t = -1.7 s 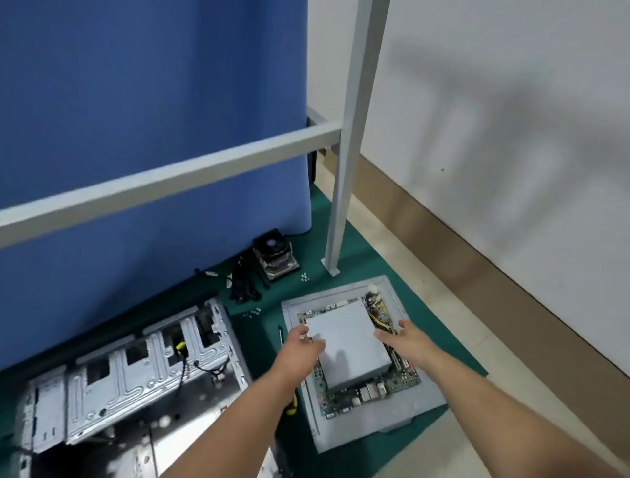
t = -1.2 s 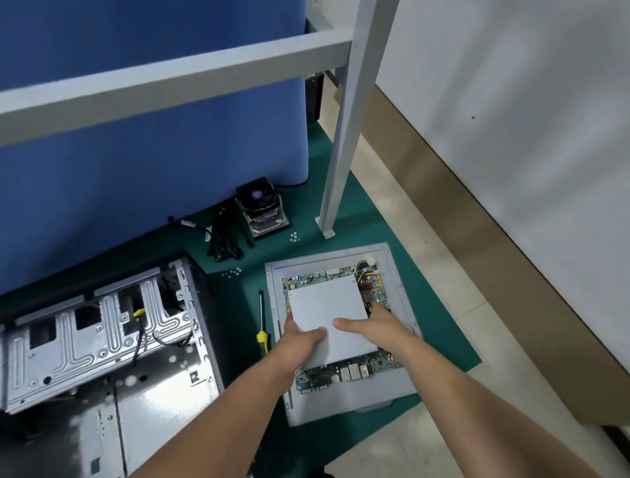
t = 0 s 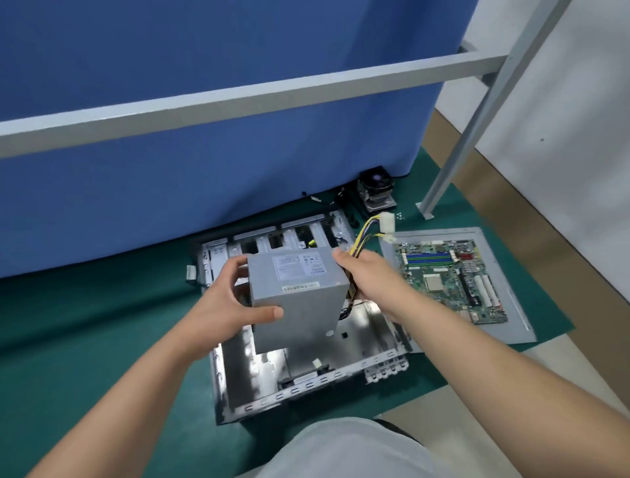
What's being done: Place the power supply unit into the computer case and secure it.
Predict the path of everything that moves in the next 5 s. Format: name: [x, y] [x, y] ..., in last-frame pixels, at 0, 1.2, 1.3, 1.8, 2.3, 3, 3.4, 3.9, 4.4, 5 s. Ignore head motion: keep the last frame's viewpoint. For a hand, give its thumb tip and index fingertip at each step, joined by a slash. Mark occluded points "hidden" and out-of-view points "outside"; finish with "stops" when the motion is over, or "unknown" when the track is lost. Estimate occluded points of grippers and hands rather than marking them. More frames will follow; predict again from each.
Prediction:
gray power supply unit: [298, 298] [292, 319] [292, 320] [292, 319] [282, 325] [245, 338] [243, 344] [246, 343] stops
open metal computer case: [300, 320] [300, 320] [300, 320] [300, 320] [299, 304] [294, 301] stops
left hand: [286, 315]/[265, 260] [267, 316]/[278, 312] [270, 309]/[278, 312] [224, 306]/[214, 278] [217, 299]/[218, 275] [217, 296]/[218, 273] [217, 296]/[220, 274] [220, 298]/[217, 274] [235, 320]/[220, 295] [234, 319]/[221, 292]
right hand: [333, 246]/[335, 269] [266, 357]/[319, 288] [265, 362]/[316, 290] [259, 344]/[321, 286] [272, 365]/[290, 282] [261, 380]/[225, 304] [250, 392]/[224, 313] [255, 299]/[256, 300] [228, 276]/[237, 284] [238, 273]/[243, 275]

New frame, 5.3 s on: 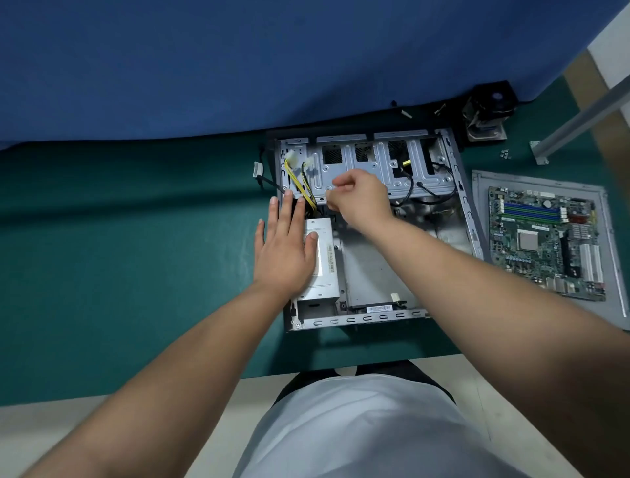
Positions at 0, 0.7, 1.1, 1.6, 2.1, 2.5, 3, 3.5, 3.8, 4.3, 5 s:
gray power supply unit: [319, 259] [315, 260] [316, 278] [317, 278] [316, 281] [315, 280] [320, 288] [321, 281] [322, 280] [315, 296] [303, 285]
open metal computer case: [374, 229] [374, 229] [374, 229] [374, 229] [374, 229] [374, 229] [374, 229] [374, 229] [372, 233] [360, 239] [350, 246]
left hand: [310, 233]/[299, 199] [316, 199]/[300, 169] [317, 197]/[300, 167] [317, 199]/[300, 168] [317, 199]/[299, 169] [318, 199]/[301, 168] [347, 247]/[327, 247] [338, 249]/[327, 251] [337, 247]/[325, 251] [333, 259]/[322, 264] [422, 162]/[424, 146]
right hand: [328, 194]/[332, 186] [300, 251]/[310, 233] [304, 263]/[313, 249] [298, 266]/[316, 243] [300, 271]/[316, 248] [305, 269]/[322, 243] [400, 277]/[414, 293] [411, 268]/[418, 263] [464, 248]/[477, 202] [475, 266]/[476, 213] [508, 201]/[502, 200]

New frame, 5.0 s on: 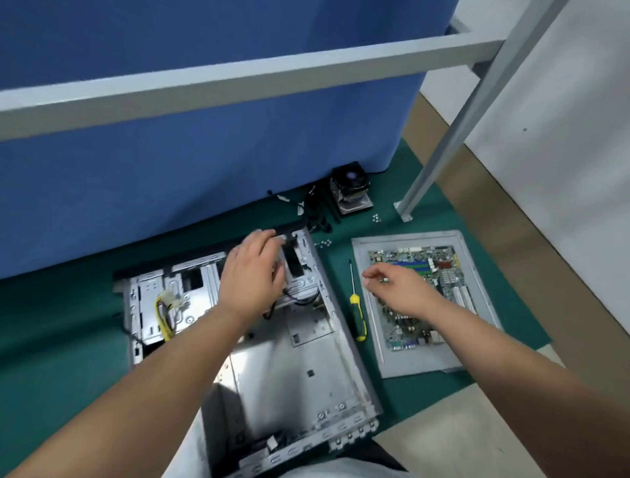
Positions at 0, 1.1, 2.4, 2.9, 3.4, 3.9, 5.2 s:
green and yellow screwdriver: [354, 300] [354, 300] [354, 300] [354, 300] [356, 297] [350, 264] outside
small silver screw: hidden hidden [310, 280] hidden hidden hidden [182, 435]
left hand: [279, 261]/[279, 244] [286, 246]/[274, 224] [307, 287]/[308, 282] [301, 271]/[306, 275] [296, 272]/[301, 276] [280, 278]/[282, 276] [185, 435]/[190, 438]
right hand: [363, 279]/[363, 276] [388, 220]/[385, 222] [313, 287]/[308, 283] [352, 261]/[343, 258] [353, 312]/[363, 313] [351, 282]/[345, 285] outside

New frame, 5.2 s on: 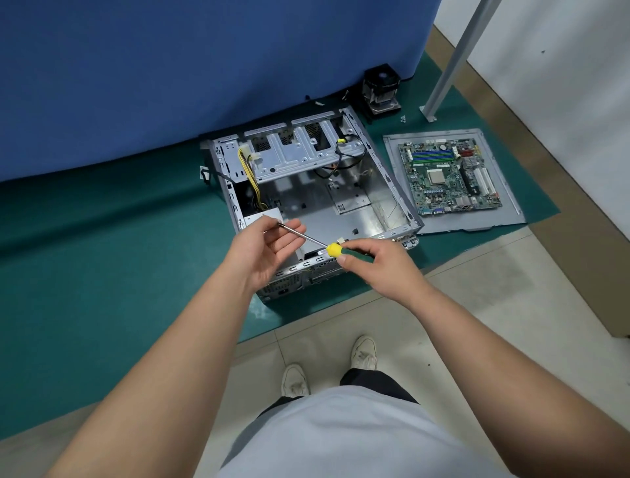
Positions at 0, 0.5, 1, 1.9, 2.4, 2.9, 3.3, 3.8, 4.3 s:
green and yellow screwdriver: [334, 250] [332, 307] [336, 359] [333, 353] [329, 353] [328, 355] [321, 359] stops
small silver screw: [278, 224] [284, 245] [308, 285] [304, 278] stops
left hand: [279, 224]/[284, 226] [284, 244]/[288, 245] [307, 288]/[312, 286] [303, 280]/[307, 279] [310, 294]/[310, 282] [283, 282]/[281, 245] [282, 274]/[281, 238] [285, 275]/[284, 237] [288, 291]/[289, 279]
right hand: [340, 256]/[338, 249] [334, 288]/[330, 303] [333, 330]/[324, 339] [326, 319]/[318, 326] [318, 327]/[321, 336] [321, 331]/[316, 342] [319, 337]/[323, 339] [312, 338]/[320, 343] [327, 329]/[316, 350]

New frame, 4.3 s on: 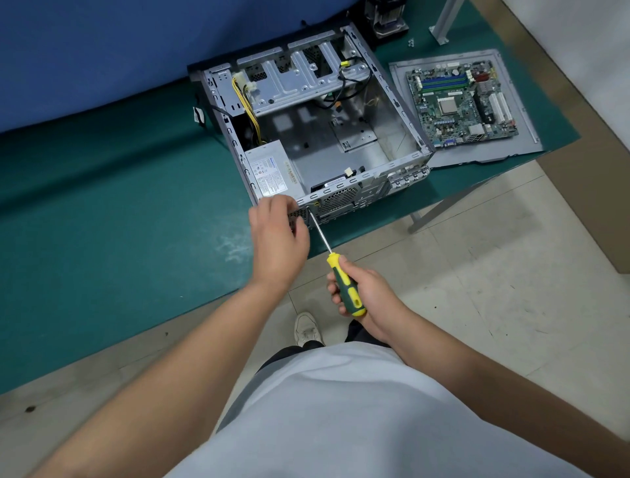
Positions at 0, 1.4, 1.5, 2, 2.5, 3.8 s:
left hand: [296, 224]/[296, 211] [324, 230]/[317, 217] [322, 232]/[316, 216] [324, 233]/[316, 216] [320, 228]/[312, 215] [323, 225]/[310, 216]
right hand: [337, 259]/[327, 279] [339, 258]/[325, 278] [333, 257]/[331, 272] [328, 257]/[335, 270] [335, 248]/[332, 264] [335, 251]/[321, 273]

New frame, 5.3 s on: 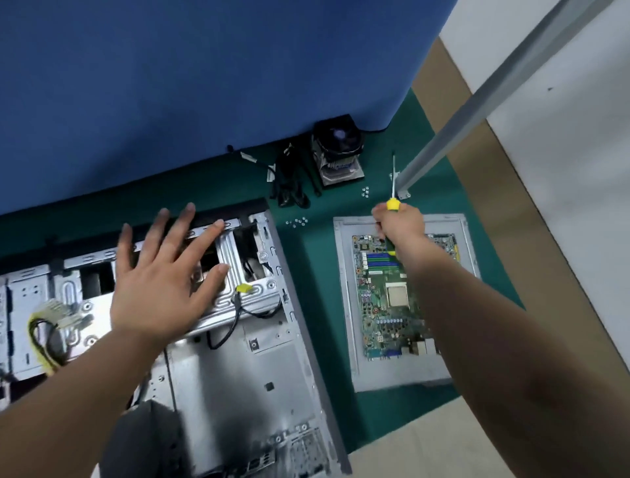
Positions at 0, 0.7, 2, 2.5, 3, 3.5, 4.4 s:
green and yellow screwdriver: [394, 204] [379, 191] outside outside outside outside outside
left hand: [219, 266]/[214, 224] [219, 266]/[214, 223] outside outside outside outside outside
right hand: [377, 208]/[378, 214] [374, 193]/[374, 200] outside outside outside outside outside

